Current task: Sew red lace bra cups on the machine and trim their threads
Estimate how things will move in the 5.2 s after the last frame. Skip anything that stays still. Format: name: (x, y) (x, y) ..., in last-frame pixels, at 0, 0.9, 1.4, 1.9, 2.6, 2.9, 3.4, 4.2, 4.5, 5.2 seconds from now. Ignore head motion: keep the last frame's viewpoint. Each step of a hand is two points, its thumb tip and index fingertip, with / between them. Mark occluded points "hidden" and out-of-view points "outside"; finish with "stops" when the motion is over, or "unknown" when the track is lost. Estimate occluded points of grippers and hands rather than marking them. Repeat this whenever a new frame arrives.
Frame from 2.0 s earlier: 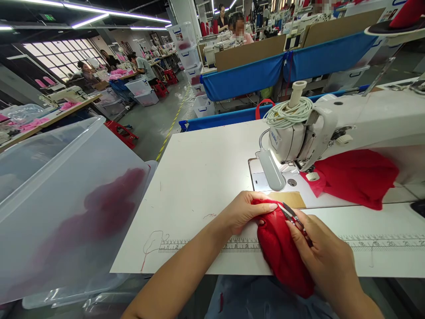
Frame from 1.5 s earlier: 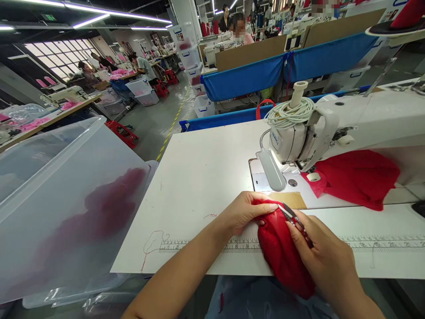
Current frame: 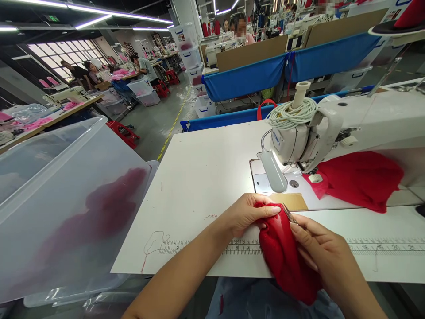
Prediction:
metal thread snips: (292, 218) (297, 226) (297, 226) (296, 225) (308, 222) (305, 217) (297, 224) (298, 220) (338, 215) (325, 214)
left hand: (286, 210)/(277, 218) (284, 210)/(285, 217) (285, 211)/(280, 219) (286, 211)/(279, 220) (287, 212)/(284, 217) (287, 212)/(280, 217) (285, 211)/(282, 216) (287, 211)/(279, 218) (291, 220)/(282, 225) (291, 231)/(278, 233)
right hand: (290, 222)/(284, 225) (290, 228)/(287, 217) (290, 227)/(289, 217) (292, 226)/(291, 214) (292, 216)/(294, 216) (293, 212)/(299, 211) (290, 223)/(288, 223) (290, 218)/(289, 221) (324, 209)/(326, 216) (307, 202)/(309, 211)

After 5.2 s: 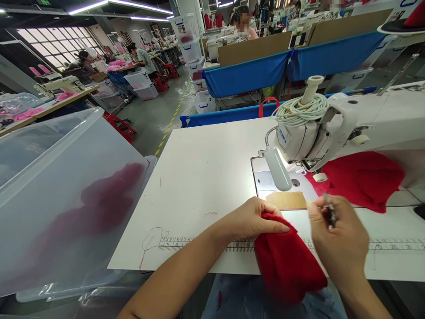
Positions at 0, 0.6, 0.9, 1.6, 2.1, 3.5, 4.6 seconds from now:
red lace bra cup: (288, 259) (284, 253) (289, 250) (284, 250) (284, 250) (285, 241) (291, 251)
metal thread snips: (329, 214) (306, 220) (307, 216) (302, 227) (302, 225) (290, 216) (299, 218)
left hand: (295, 230)/(281, 232) (293, 218)/(280, 223) (289, 209)/(280, 218) (292, 208)/(285, 219) (293, 211)/(283, 221) (293, 216)/(277, 221) (296, 214)/(291, 220)
right hand: (310, 201)/(312, 210) (291, 206)/(290, 211) (301, 211)/(297, 208) (297, 228)/(284, 207) (294, 225)/(282, 213) (300, 211)/(288, 216) (303, 221)/(293, 213)

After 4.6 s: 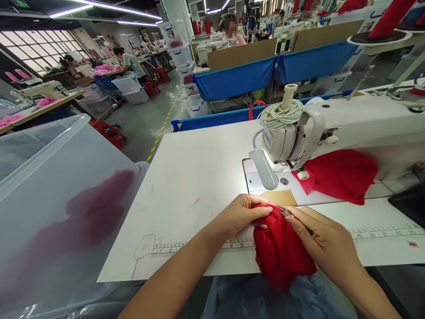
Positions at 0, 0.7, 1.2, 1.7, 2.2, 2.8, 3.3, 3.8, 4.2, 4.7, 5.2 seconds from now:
metal thread snips: (287, 214) (294, 210) (300, 207) (291, 209) (286, 210) (280, 211) (300, 206) (293, 209) (322, 202) (324, 200) (300, 206)
left hand: (282, 211)/(280, 217) (281, 209)/(272, 208) (280, 210)/(269, 207) (274, 202)/(270, 211) (273, 196)/(267, 213) (277, 202)/(271, 217) (276, 209)/(264, 219) (272, 212)/(269, 218) (276, 214)/(274, 216) (283, 217)/(278, 213) (277, 213)/(274, 211)
right hand: (290, 218)/(282, 211) (279, 205)/(279, 216) (286, 204)/(288, 214) (287, 210)/(284, 198) (284, 210)/(281, 198) (278, 206)/(278, 222) (283, 204)/(282, 195) (278, 204)/(275, 209) (299, 196)/(303, 204) (300, 195)/(303, 205) unknown

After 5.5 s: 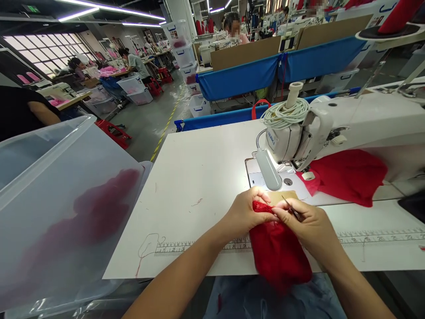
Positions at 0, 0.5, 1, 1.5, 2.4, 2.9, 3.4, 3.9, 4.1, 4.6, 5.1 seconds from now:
red lace bra cup: (278, 248) (281, 244) (284, 255) (274, 247) (273, 251) (273, 251) (275, 260) (278, 257) (278, 259) (277, 257) (283, 246)
metal thread snips: (293, 210) (325, 200) (312, 207) (288, 223) (278, 212) (289, 226) (298, 239) (302, 228) (299, 223) (282, 215) (303, 214)
small red fabric trim strip: hidden (289, 199) (290, 203) (265, 194) (266, 197) (262, 189) (165, 153) stops
left hand: (282, 219)/(269, 206) (275, 207)/(269, 211) (290, 218)/(281, 223) (270, 195)/(271, 204) (272, 193)/(267, 203) (258, 181)/(258, 191) (271, 229)/(279, 203) (281, 221)/(266, 217) (278, 218)/(273, 217) (273, 217)/(276, 219) (263, 210)/(253, 207)
right hand: (278, 206)/(280, 211) (306, 192)/(306, 202) (293, 197)/(293, 206) (275, 217)/(273, 217) (272, 211)/(266, 215) (274, 224)/(275, 220) (290, 234)/(278, 236) (279, 219)/(280, 216) (280, 209)/(279, 216) (283, 218)/(275, 215) (287, 210)/(285, 215)

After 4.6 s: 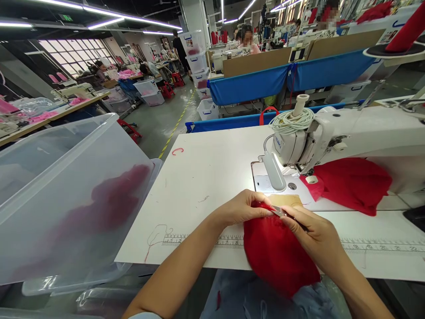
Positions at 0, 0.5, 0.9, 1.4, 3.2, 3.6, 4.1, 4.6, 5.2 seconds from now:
red lace bra cup: (278, 252) (284, 242) (283, 238) (279, 236) (293, 241) (287, 243) (285, 237) stops
metal thread snips: (284, 214) (303, 214) (305, 214) (303, 213) (366, 220) (292, 208) (297, 208) (294, 207) (290, 213)
left hand: (276, 214)/(279, 217) (267, 207)/(257, 205) (270, 198)/(259, 200) (265, 200)/(261, 200) (276, 198)/(270, 202) (284, 200)/(275, 206) (280, 195)/(272, 202) (275, 193)/(269, 201) (275, 195)/(267, 201)
right hand: (285, 216)/(278, 214) (289, 209)/(288, 215) (289, 209)/(287, 211) (288, 210)/(286, 211) (345, 215)/(349, 215) (281, 207)/(274, 206) (283, 203)/(279, 203) (281, 202)/(287, 217) (279, 205)/(281, 217)

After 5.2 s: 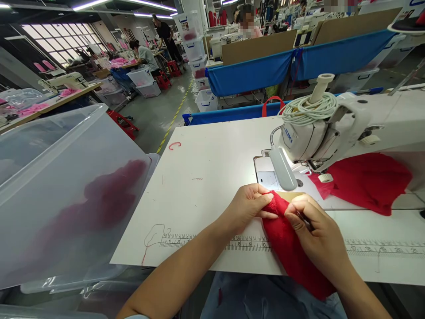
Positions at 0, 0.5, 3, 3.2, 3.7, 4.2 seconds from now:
red lace bra cup: (292, 245) (298, 251) (77, 290) (204, 313) (270, 246) (271, 246)
metal thread snips: (305, 220) (292, 209) hidden (392, 234) stops
left hand: (284, 195)/(273, 201) (289, 199)/(277, 204) (48, 225)/(88, 214) (227, 255)/(216, 244) (247, 209)/(242, 208) (295, 240)/(273, 246)
right hand: (289, 207)/(290, 220) (298, 216)/(294, 214) unknown

